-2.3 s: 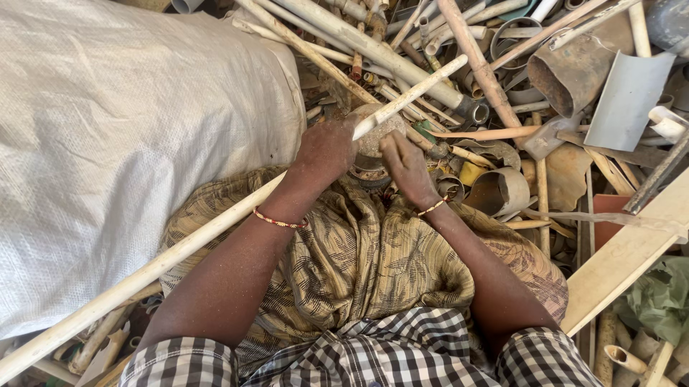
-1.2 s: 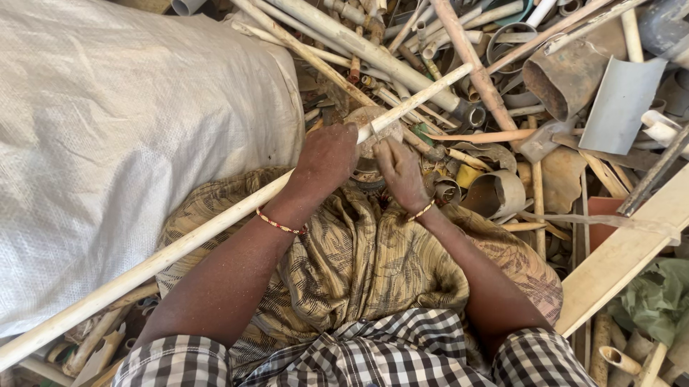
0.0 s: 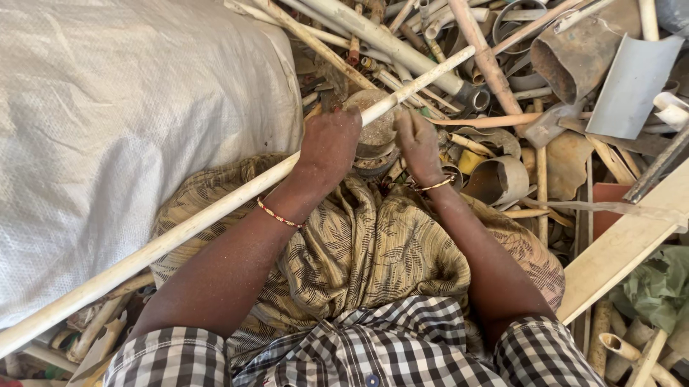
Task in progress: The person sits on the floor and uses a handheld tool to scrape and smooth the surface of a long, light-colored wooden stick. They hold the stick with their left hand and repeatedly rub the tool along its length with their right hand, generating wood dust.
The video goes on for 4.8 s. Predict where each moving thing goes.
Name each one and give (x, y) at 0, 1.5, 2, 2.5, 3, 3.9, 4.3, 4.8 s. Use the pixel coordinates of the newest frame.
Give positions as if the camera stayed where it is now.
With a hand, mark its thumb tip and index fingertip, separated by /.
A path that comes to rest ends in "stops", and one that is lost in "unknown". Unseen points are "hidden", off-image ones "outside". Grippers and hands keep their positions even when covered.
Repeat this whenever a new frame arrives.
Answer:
small metal scraper blade: (397, 101) (394, 108) (395, 108) (393, 113) (396, 108) (378, 120) (367, 124) (398, 101)
left hand: (348, 128)/(348, 125) (357, 126)/(354, 129) (359, 129)/(352, 130) (369, 137)/(352, 137) (368, 137)/(349, 140) (360, 138)/(349, 132) (354, 133)/(352, 132) (360, 132)/(347, 126)
right hand: (397, 118)/(393, 137) (405, 115)/(401, 134) (403, 122)/(394, 138) (404, 119)/(398, 136) (402, 124)/(394, 136) (393, 127)/(389, 143) (384, 133)/(381, 147) (398, 120)/(393, 135)

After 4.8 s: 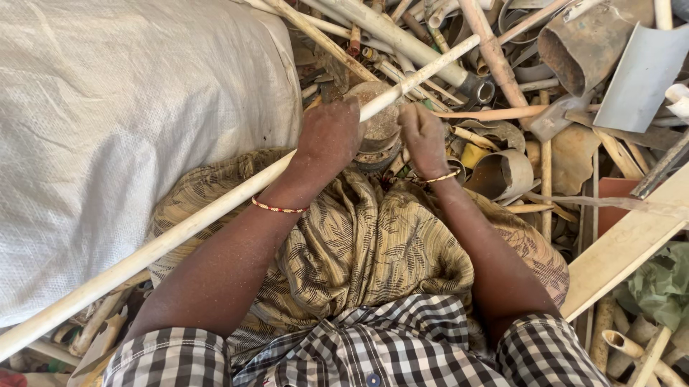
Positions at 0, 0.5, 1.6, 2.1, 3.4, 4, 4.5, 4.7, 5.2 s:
small metal scraper blade: (401, 94) (382, 108) (386, 107) (403, 96) (404, 97) (394, 107) (419, 90) (388, 110) (417, 92)
left hand: (361, 126)/(348, 119) (359, 124)/(352, 120) (350, 123)/(348, 112) (360, 129)/(352, 115) (366, 127)/(353, 125) (370, 131)/(350, 132) (367, 134)/(349, 135) (370, 130)/(360, 105) (369, 135)/(355, 131)
right hand: (401, 114)/(395, 129) (394, 112)/(393, 132) (398, 115)/(393, 134) (407, 110)/(400, 127) (407, 110)/(401, 127) (406, 114)/(401, 130) (413, 107)/(407, 126) (400, 115)/(399, 135) (410, 108)/(404, 128)

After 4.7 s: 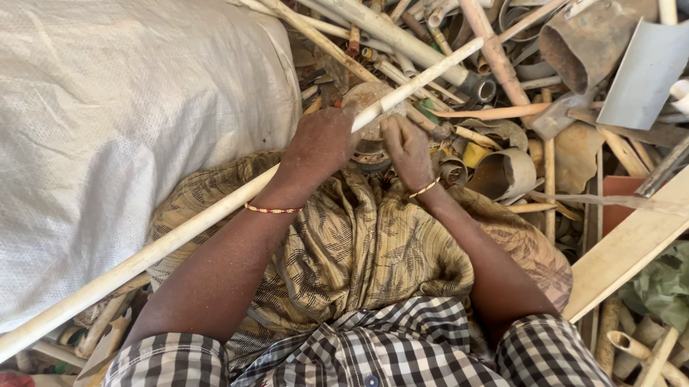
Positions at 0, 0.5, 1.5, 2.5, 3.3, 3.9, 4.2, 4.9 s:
small metal scraper blade: (381, 109) (409, 90) (411, 88) (387, 108) (413, 94) (382, 107) (391, 105) (388, 109)
left hand: (362, 130)/(351, 105) (362, 135)/(348, 131) (356, 136)/(346, 131) (362, 132)/(351, 131) (366, 130)/(349, 130) (350, 128)/(345, 116) (364, 130)/(354, 124) (364, 131)/(353, 113)
right hand: (393, 113)/(393, 133) (403, 106)/(398, 126) (411, 104)/(403, 123) (401, 114)/(394, 132) (411, 108)/(403, 129) (395, 109)/(394, 128) stops

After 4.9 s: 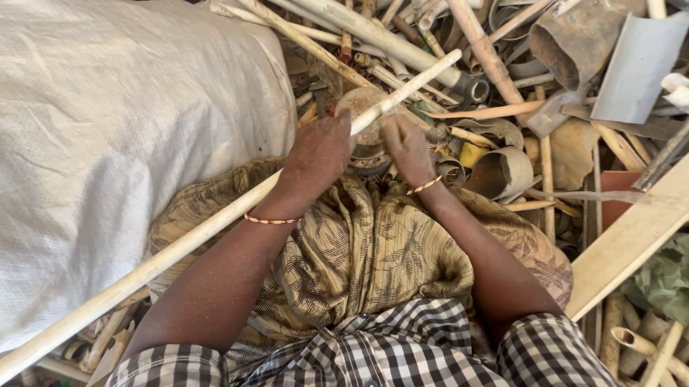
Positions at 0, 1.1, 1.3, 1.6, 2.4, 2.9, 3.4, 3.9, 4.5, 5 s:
small metal scraper blade: (382, 111) (401, 93) (383, 108) (380, 109) (382, 108) (392, 97) (377, 109) (393, 98) (391, 99) (374, 108)
left hand: (357, 135)/(346, 116) (355, 136)/(344, 108) (358, 137)/(347, 114) (356, 135)/(345, 120) (342, 127)/(345, 103) stops
right hand: (392, 109)/(391, 129) (401, 106)/(396, 124) (397, 108)/(394, 126) (395, 111)/(390, 128) (393, 113)/(389, 134) (398, 109)/(397, 132) (391, 115)/(391, 138) (400, 110)/(392, 124) (395, 113)/(390, 130) (381, 122)/(382, 141)

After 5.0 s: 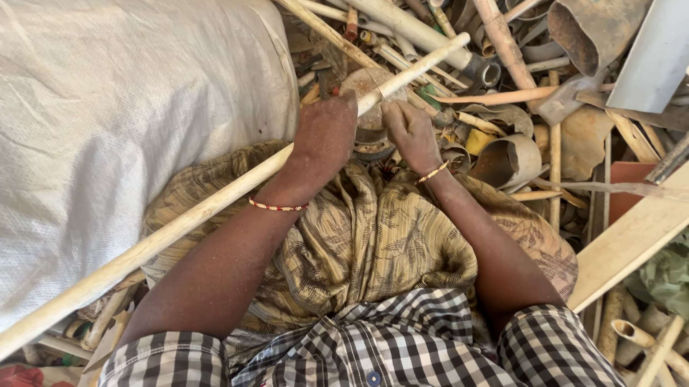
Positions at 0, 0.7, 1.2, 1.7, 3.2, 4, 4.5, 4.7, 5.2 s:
small metal scraper blade: (380, 96) (383, 97) (380, 97) (386, 96) (371, 107) (397, 88) (368, 109) (433, 71) (396, 94)
left hand: (351, 116)/(348, 111) (363, 121)/(352, 113) (360, 125)/(348, 106) (362, 123)/(351, 104) (357, 125)/(347, 106) (364, 126)/(347, 120) (363, 126)/(345, 122) (363, 127)/(354, 104) (357, 121)/(355, 94)
right hand: (387, 111)/(387, 131) (395, 102)/(394, 123) (391, 109)/(391, 127) (404, 104)/(394, 122) (385, 119)/(384, 131) (396, 110)/(391, 126) (388, 117)/(380, 125) (425, 84)/(416, 103) (408, 101)/(403, 120)

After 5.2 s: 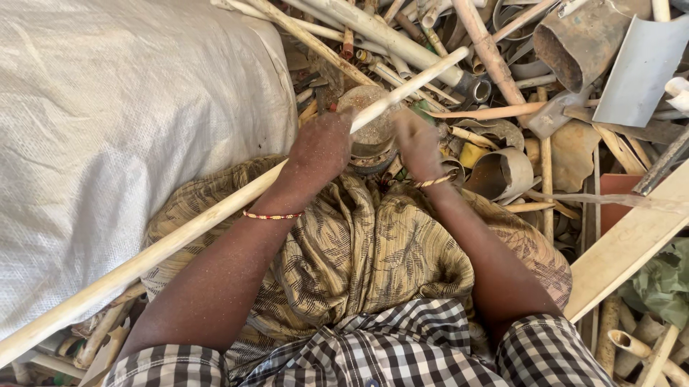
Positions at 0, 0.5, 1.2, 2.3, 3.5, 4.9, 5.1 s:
small metal scraper blade: (393, 105) (382, 109) (384, 107) (398, 97) (377, 111) (398, 97) (394, 103)
left hand: (354, 132)/(352, 106) (359, 136)/(348, 130) (358, 135)/(346, 133) (355, 130)/(348, 117) (357, 133)/(345, 123) (352, 136)/(341, 122) (354, 138)/(344, 110)

